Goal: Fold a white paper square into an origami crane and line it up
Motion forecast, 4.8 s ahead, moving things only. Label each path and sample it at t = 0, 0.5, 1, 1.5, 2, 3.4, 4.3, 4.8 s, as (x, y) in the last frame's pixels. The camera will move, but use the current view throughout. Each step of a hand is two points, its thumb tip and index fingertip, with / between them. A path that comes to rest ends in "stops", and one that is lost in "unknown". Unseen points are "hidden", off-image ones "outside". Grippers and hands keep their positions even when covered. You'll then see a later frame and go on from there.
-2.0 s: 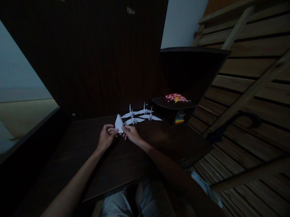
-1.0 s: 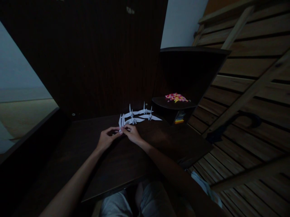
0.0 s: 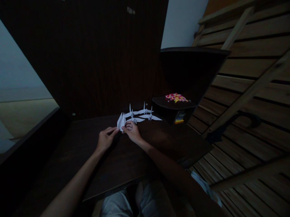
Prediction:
partly folded white origami paper: (121, 123) (119, 124) (120, 125) (120, 123) (120, 124) (121, 131) (122, 137) (122, 131)
left hand: (120, 130)/(120, 129) (121, 131)/(121, 129) (122, 131)/(120, 130) (121, 131)/(119, 128) (123, 132)/(121, 130) (120, 134)/(122, 132) (125, 138)/(124, 138) (121, 130)/(121, 123)
right hand: (121, 128)/(125, 125) (121, 129)/(125, 125) (120, 131)/(125, 125) (120, 130)/(125, 123) (120, 131)/(123, 128) (120, 132)/(122, 134) (122, 129)/(125, 133) (122, 128)/(120, 123)

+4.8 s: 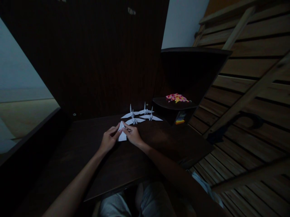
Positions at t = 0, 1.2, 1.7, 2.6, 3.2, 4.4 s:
partly folded white origami paper: (122, 131) (121, 132) (121, 131) (118, 133) (116, 129) (117, 129)
left hand: (122, 131)/(121, 124) (121, 131)/(120, 125) (120, 130)/(117, 123) (117, 128)/(116, 124) (113, 126)/(112, 127) (115, 127)/(113, 129)
right hand: (122, 129)/(121, 123) (120, 132)/(119, 124) (119, 135)/(119, 125) (118, 138)/(121, 134) (119, 132)/(119, 132) (121, 128)/(121, 132)

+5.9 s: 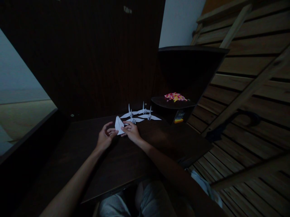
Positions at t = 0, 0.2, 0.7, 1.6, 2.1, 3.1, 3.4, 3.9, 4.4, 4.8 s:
left hand: (119, 132)/(113, 122) (121, 132)/(118, 128) (121, 132)/(119, 130) (120, 131)/(116, 123) (120, 131)/(118, 127) (120, 131)/(118, 128) (118, 131)/(117, 128) (114, 130)/(117, 128) (118, 131)/(114, 129) (119, 131)/(113, 128)
right hand: (120, 128)/(122, 123) (119, 129)/(122, 125) (120, 129)/(122, 123) (120, 129)/(121, 123) (120, 130)/(121, 126) (121, 129)/(121, 128) (122, 128)/(121, 127) (124, 129)/(120, 127) (123, 127)/(120, 129) (120, 130)/(125, 126)

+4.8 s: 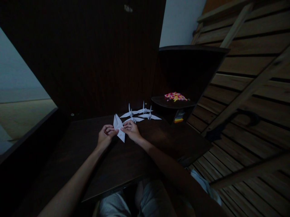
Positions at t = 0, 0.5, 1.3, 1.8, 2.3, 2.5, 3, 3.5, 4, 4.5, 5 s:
left hand: (119, 130)/(113, 128) (121, 131)/(119, 132) (119, 129)/(118, 132) (121, 131)/(119, 135) (120, 131)/(118, 136) (121, 131)/(118, 137) (123, 132)/(120, 135) (119, 131)/(119, 132) (116, 132)/(119, 128) (120, 131)/(118, 127) (115, 129)/(117, 123)
right hand: (120, 129)/(125, 126) (121, 129)/(126, 126) (120, 129)/(122, 127) (120, 131)/(122, 127) (119, 131)/(122, 129) (119, 130)/(122, 131) (120, 129)/(122, 130) (121, 129)/(121, 128) (122, 127)/(123, 126) (121, 128)/(120, 129) (121, 126)/(124, 128)

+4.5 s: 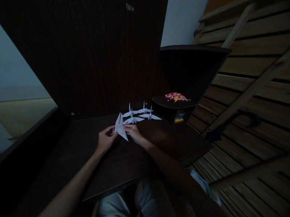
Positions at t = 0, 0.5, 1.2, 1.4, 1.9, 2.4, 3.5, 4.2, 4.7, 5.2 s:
right hand: (121, 127)/(121, 128) (122, 126)/(124, 127) (122, 128)/(121, 127) (122, 128)/(123, 122) (122, 127)/(120, 120) (122, 127)/(122, 118) (121, 127)/(122, 126) stops

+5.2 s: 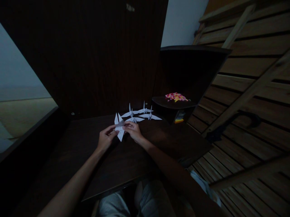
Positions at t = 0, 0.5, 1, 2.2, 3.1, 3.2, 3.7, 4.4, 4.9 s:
partly folded white origami paper: (120, 127) (120, 126) (119, 127) (120, 128) (119, 127) (120, 127) (119, 127) (113, 124) (112, 126)
left hand: (120, 131)/(119, 126) (120, 131)/(118, 126) (117, 129)/(116, 127) (117, 130)/(119, 127) (121, 129)/(119, 129) (121, 130)/(119, 130) (122, 131)/(119, 130) (113, 124)/(112, 127) (115, 125)/(113, 128)
right hand: (122, 128)/(124, 125) (122, 127)/(123, 126) (122, 128)/(122, 125) (124, 128)/(122, 127) (123, 126)/(125, 121) (123, 126)/(125, 121) (121, 127)/(124, 124) (120, 130)/(121, 132) (122, 128)/(121, 132)

